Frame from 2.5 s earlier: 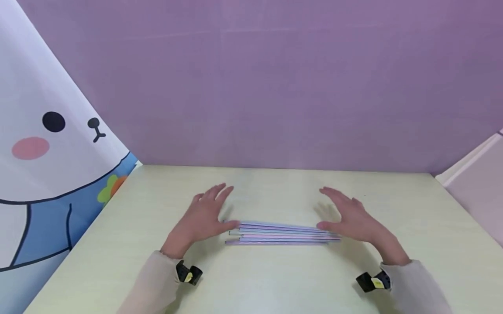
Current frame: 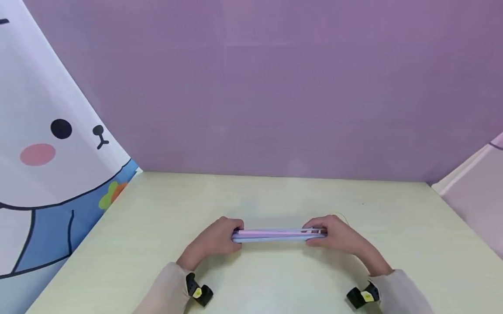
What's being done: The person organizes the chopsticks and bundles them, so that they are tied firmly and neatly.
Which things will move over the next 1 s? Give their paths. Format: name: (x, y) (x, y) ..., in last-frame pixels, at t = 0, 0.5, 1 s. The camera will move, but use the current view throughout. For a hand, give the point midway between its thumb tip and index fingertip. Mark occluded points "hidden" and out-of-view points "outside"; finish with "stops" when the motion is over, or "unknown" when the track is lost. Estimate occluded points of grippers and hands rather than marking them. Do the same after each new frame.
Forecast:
right hand: (302, 240) (307, 237) (303, 222)

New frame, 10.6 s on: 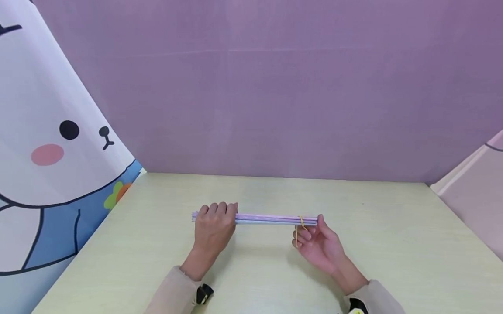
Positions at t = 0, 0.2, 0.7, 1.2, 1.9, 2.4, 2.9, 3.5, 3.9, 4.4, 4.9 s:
yellow rubber band: (300, 227) (303, 228) (301, 223) (295, 214) (294, 218) (300, 224) (313, 226) (308, 208) (302, 209) (305, 210) (306, 211)
left hand: (228, 208) (230, 207) (224, 211) (218, 214) (219, 218) (225, 211) (237, 200) (232, 217) (224, 214) (228, 211) (229, 210)
right hand: (314, 222) (314, 221) (312, 220) (292, 232) (292, 234) (298, 229) (311, 221) (308, 206) (299, 207) (304, 215) (304, 215)

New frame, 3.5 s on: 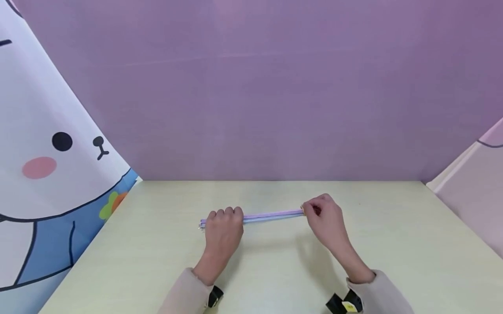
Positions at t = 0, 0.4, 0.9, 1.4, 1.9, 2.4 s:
right hand: (303, 208) (295, 210) (299, 218) (299, 218) (305, 219) (309, 209)

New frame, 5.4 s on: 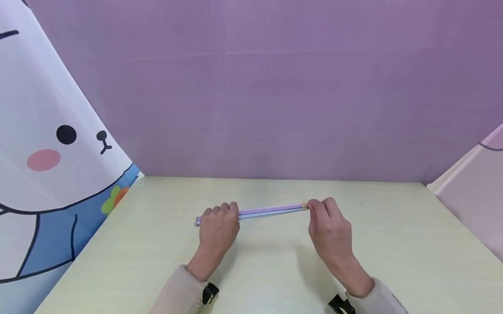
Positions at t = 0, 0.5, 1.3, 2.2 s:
right hand: (310, 205) (301, 213) (308, 212) (304, 217)

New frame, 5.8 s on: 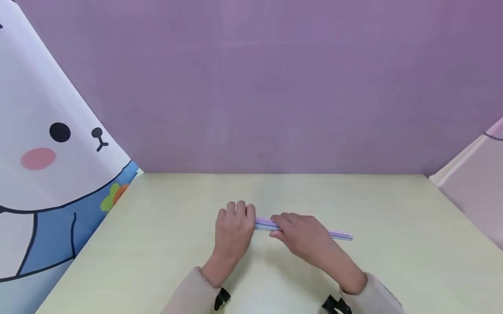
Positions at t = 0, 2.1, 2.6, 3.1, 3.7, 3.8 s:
bundle of pastel chopsticks: (286, 228) (288, 228) (276, 219) (280, 220) (270, 212) hidden
left hand: (239, 212) (242, 221) (232, 217) (246, 211) (239, 206) unknown
right hand: (273, 227) (268, 228) (282, 224) (280, 224) (300, 217) unknown

